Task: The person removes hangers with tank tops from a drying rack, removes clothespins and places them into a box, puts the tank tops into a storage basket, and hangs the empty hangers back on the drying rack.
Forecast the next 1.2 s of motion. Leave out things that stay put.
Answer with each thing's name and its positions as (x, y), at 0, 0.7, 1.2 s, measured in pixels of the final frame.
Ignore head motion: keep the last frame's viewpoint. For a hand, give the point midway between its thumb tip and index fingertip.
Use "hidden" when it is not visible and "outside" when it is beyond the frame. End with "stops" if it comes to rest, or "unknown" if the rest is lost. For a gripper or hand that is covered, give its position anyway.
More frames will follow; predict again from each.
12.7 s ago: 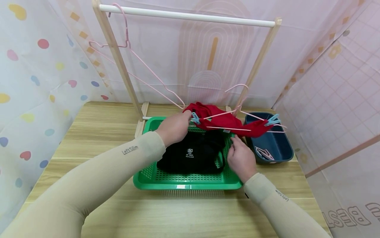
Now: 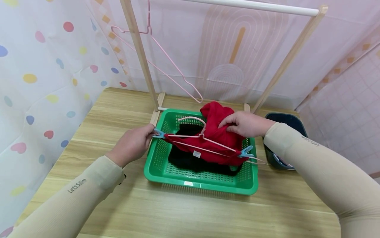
right hand: (214, 130) (213, 129) (208, 113)

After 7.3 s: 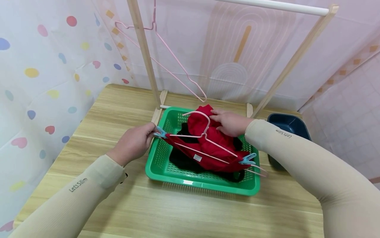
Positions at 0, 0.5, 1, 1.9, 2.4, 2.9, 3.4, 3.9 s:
pink wire hanger: (204, 140) (204, 139) (205, 139) (206, 135) (206, 127) (208, 125) (210, 125) (212, 125)
light blue clothespin: (161, 134) (161, 133) (161, 134) (161, 133) (161, 130) (163, 128) (165, 127) (168, 127)
light blue clothespin: (248, 160) (248, 159) (248, 160) (250, 151) (251, 139) (254, 133) stops
right hand: (203, 124) (204, 128) (206, 133) (229, 126) (235, 126) (236, 135) stops

